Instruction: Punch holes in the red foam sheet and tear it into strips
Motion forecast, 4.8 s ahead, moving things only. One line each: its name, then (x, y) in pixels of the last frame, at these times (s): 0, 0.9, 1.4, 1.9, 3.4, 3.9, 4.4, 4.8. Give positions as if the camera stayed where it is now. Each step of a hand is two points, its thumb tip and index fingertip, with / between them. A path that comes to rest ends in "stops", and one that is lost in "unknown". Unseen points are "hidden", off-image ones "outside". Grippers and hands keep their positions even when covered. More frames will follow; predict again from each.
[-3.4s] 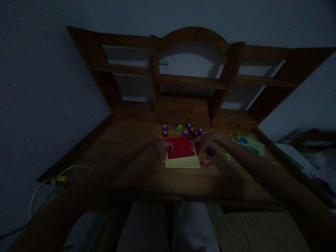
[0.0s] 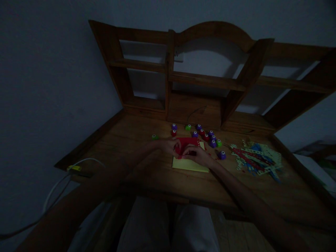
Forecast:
red foam sheet: (188, 146) (201, 182) (212, 212) (220, 240) (193, 151) (194, 150) stops
left hand: (182, 152)/(182, 147) (202, 164)/(200, 160) (211, 176)/(210, 175) (214, 185)/(216, 181) (180, 152)/(184, 150) (181, 155)/(184, 149) stops
right hand: (184, 158)/(183, 157) (211, 163)/(210, 159) (223, 176)/(223, 175) (230, 186)/(230, 187) (187, 160)/(186, 156) (183, 159)/(183, 158) (185, 161)/(184, 160) (186, 160)/(185, 159)

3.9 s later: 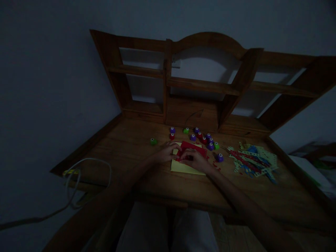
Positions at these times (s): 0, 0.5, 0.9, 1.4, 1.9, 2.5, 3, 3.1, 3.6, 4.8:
right hand: (181, 162)/(181, 161) (183, 164)/(182, 163) (184, 163)/(184, 162) (183, 162)/(182, 161) (184, 164)/(183, 163) (186, 164)/(186, 163) (185, 163)/(185, 164) (186, 164)/(186, 165) (187, 165)/(187, 164) (191, 166)/(189, 165)

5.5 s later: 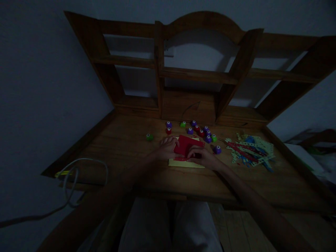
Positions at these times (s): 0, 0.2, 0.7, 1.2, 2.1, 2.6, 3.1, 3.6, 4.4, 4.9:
red foam sheet: (188, 146) (189, 146) (189, 146) (189, 146) (190, 149) (190, 149) (189, 147) (189, 149) (206, 169) (210, 176)
perforated red foam strip: (182, 159) (183, 161) (182, 162) (184, 161) (188, 160) (188, 165) (226, 158) hidden hidden hidden
left hand: (184, 157)/(179, 147) (183, 158)/(179, 147) (186, 159)/(179, 147) (186, 159)/(179, 146) (184, 158)/(178, 146) (186, 160)/(181, 149) (185, 156)/(179, 148) (177, 156)/(180, 148) (188, 158)/(185, 156) (186, 162)/(183, 154)
right hand: (190, 161)/(189, 160) (191, 162)/(190, 162) (194, 162)/(191, 162) (195, 164)/(193, 162) (201, 166)/(199, 166) (203, 168)/(200, 167) (228, 165)/(229, 166) unknown

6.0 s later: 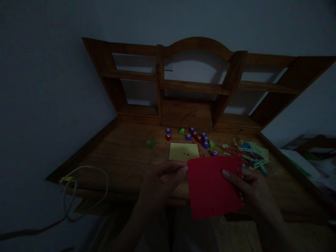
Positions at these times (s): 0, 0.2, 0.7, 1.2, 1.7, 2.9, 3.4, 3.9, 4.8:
red foam sheet: (215, 185) (216, 186) (216, 188) (216, 189) (215, 189) (242, 195) (245, 199) (244, 198) (243, 202)
left hand: (186, 170)/(187, 167) (186, 170)/(186, 169) (187, 172)/(188, 172) (186, 171)/(188, 175) (184, 173)/(187, 176) (206, 155)/(208, 160) (218, 151)/(217, 145) (205, 167)/(208, 166) (200, 169)/(204, 169)
right hand: (224, 173)/(222, 173) (224, 173)/(223, 174) (224, 173)/(224, 176) (224, 172)/(223, 175) (224, 173)/(222, 176) (254, 183)/(250, 179) (261, 186)/(256, 188) (256, 185)/(251, 187) (254, 187)/(251, 188)

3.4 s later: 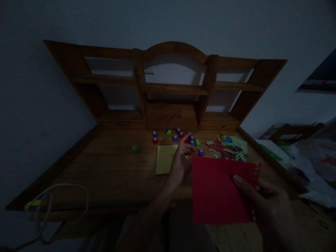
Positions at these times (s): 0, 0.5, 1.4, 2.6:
red foam sheet: (224, 190) (220, 190) (219, 194) (208, 193)
left hand: (198, 149)/(198, 144) (185, 167)/(188, 165) (180, 169)/(184, 168) (177, 167)/(181, 167)
right hand: (234, 177)/(232, 178) (230, 177)/(228, 178) (228, 179)/(228, 180) (215, 184)/(217, 189)

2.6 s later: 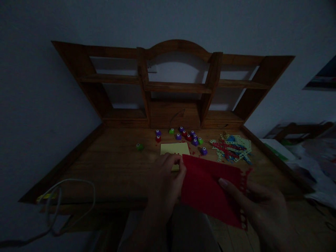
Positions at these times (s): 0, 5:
red foam sheet: (213, 189) (240, 144)
left hand: (182, 164)/(185, 164) (187, 179)/(193, 176)
right hand: (219, 181)/(222, 186) (227, 153)/(227, 146)

